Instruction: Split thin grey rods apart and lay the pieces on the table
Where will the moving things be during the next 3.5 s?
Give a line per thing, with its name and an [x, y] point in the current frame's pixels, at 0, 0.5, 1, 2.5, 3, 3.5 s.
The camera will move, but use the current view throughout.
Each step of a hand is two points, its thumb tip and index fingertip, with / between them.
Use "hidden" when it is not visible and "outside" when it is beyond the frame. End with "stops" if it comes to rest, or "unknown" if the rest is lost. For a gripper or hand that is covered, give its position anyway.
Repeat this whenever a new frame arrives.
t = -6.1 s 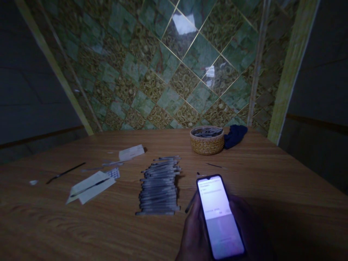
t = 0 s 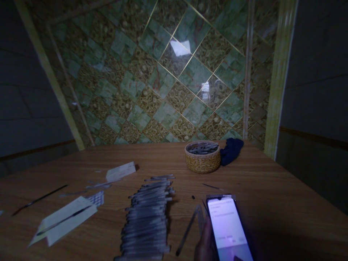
black smartphone with lit screen: [230, 236] [231, 240] [232, 240] [233, 243] stops
left hand: [212, 217]/[224, 214] [211, 214]/[230, 218] [214, 213]/[232, 217] [218, 216]/[237, 226] [216, 215]/[235, 223] [217, 215]/[237, 220]

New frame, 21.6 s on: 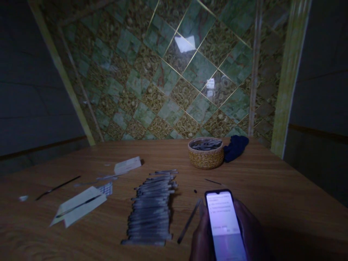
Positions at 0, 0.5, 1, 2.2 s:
right hand: [236, 202]/[232, 203] [238, 207]/[232, 204] [236, 214]/[231, 206] [239, 206]/[234, 204]

